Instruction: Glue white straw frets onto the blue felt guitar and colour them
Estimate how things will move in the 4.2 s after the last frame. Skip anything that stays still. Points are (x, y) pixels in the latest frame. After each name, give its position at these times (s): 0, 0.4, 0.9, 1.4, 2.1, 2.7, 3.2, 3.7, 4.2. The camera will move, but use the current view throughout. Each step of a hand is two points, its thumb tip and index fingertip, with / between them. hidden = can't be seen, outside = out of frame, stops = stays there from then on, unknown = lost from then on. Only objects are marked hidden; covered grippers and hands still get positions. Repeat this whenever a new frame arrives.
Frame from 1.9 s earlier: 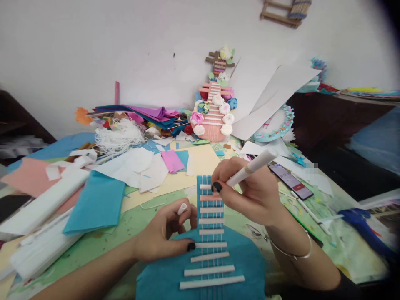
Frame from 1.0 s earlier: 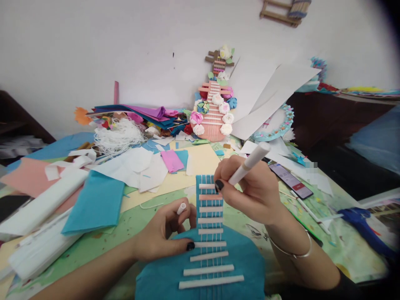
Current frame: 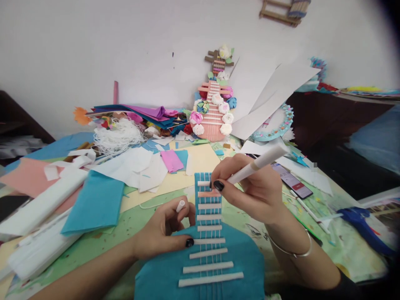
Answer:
blue felt guitar with straw frets: (206, 256) (201, 244) (202, 244) (203, 244) (202, 244) (202, 244) (202, 244) (197, 244) (197, 243)
white marker with peach tip: (251, 168) (254, 202) (252, 211) (252, 208) (244, 214) (247, 214) (247, 214) (225, 221) (221, 223)
small white marker cap: (181, 206) (175, 196) stops
left hand: (194, 237)/(175, 222) (190, 221)/(172, 212) stops
right hand: (220, 182)/(223, 189) (228, 193)/(230, 192) (228, 199)/(228, 199) (228, 197)/(230, 197) (225, 198)/(225, 200) (226, 199)/(225, 201) (227, 199)/(226, 201) (209, 204)/(203, 203) (208, 205)/(201, 204)

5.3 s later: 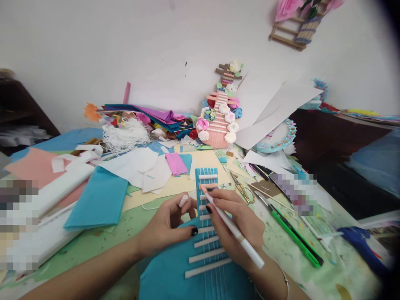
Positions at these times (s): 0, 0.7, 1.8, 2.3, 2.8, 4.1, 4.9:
white marker with peach tip: (232, 227) (236, 226) (242, 231) (238, 228) (227, 228) (228, 223) (231, 221)
right hand: (215, 209)/(210, 208) (219, 207)/(216, 207) (225, 207)/(221, 208) (224, 207)/(220, 207) (215, 210)/(211, 211) (215, 205)/(211, 206) (220, 203)/(216, 204)

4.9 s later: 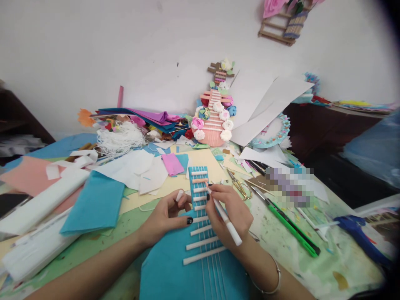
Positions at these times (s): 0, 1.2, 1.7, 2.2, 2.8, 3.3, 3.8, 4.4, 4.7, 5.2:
blue felt guitar with straw frets: (200, 244) (200, 239) (197, 237) stops
white marker with peach tip: (224, 216) (242, 196) (223, 180) (222, 188) (214, 196) (213, 202) (222, 201) (227, 202) (225, 198) (257, 183)
small white marker cap: (179, 195) (179, 192) (182, 179) (187, 189) (189, 193) (188, 195) (193, 196) (199, 197) hidden hidden
left hand: (194, 218)/(177, 209) (192, 213)/(176, 202) (184, 183)/(182, 186) (188, 191)/(191, 193) (190, 194)/(192, 199) (188, 194)/(191, 198) (187, 190)/(195, 176) (199, 201)/(193, 204) (200, 198)/(193, 199) (172, 175)/(167, 185)
right hand: (214, 199)/(209, 200) (233, 183)/(230, 182) (223, 181)/(219, 179) (211, 191)/(211, 188) (204, 201)/(204, 195) (202, 206)/(203, 202) (215, 193)/(212, 183) (228, 185)/(226, 209) (232, 174)/(228, 206) (253, 169)/(252, 184)

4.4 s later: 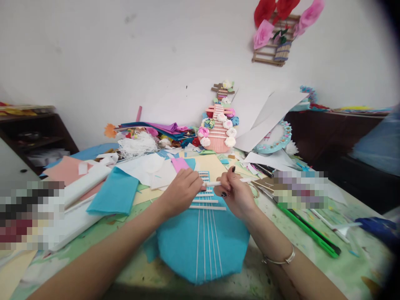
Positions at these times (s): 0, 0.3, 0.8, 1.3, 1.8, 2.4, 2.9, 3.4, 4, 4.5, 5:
blue felt guitar with straw frets: (204, 227) (204, 227) (204, 227) (203, 228) (204, 180) (213, 179) stops
white marker with peach tip: (230, 182) (229, 181) (259, 170) (235, 176) (236, 196) (229, 180) (227, 178) (227, 179) (232, 176) stops
small white marker cap: (205, 185) hidden hidden hidden (172, 165) (180, 172) stops
left hand: (205, 187)/(199, 192) (206, 185)/(200, 186) (181, 167)/(177, 176) (197, 189)/(187, 189) (185, 168)/(167, 173) (192, 178)/(181, 183) stops
right hand: (229, 165)/(230, 191) (234, 160)/(231, 188) (253, 156)/(254, 173) (230, 167)/(219, 168) (232, 201)/(227, 188) (228, 188)/(227, 174) stops

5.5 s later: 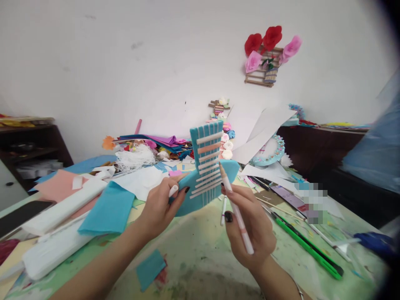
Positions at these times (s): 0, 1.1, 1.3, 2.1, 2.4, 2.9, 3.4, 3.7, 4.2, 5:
blue felt guitar with straw frets: (206, 178) (210, 183) stops
white marker with peach tip: (236, 208) (240, 221) (240, 221) (240, 219) (243, 218) (248, 214) (242, 221) (243, 223) (241, 225) (239, 227)
small white marker cap: (173, 191) (182, 197) stops
left hand: (181, 189)/(173, 197) (187, 195)/(186, 201) (186, 194)/(185, 201) (187, 193)/(185, 200) (187, 193)/(184, 201) (187, 194)/(185, 201) (187, 194)/(186, 200) (187, 196)/(187, 202) stops
right hand: (229, 215)/(230, 196) (236, 216)/(229, 204) (236, 214)/(230, 202) (237, 214)/(233, 201) (239, 213)/(235, 200) (243, 211)/(239, 198) (236, 217)/(231, 205) (236, 218)/(229, 208) (234, 219)/(229, 209) (235, 221)/(228, 212)

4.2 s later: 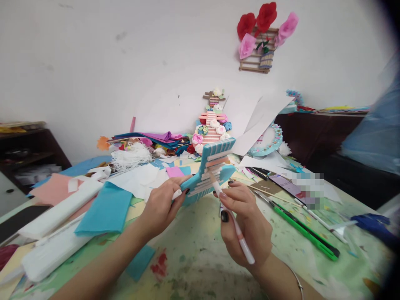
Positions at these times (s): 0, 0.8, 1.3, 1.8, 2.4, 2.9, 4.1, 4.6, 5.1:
white marker with peach tip: (233, 217) (230, 220) (230, 221) (233, 225) (233, 221) (231, 223) (237, 212) (236, 214) (241, 212)
right hand: (227, 212)/(219, 202) (228, 214)/(218, 205) (229, 215)/(219, 205) (230, 217)/(220, 208) (229, 214)/(221, 206) (228, 214)/(218, 206) (233, 208)/(226, 198) (234, 208)/(228, 196) (237, 206)/(231, 196)

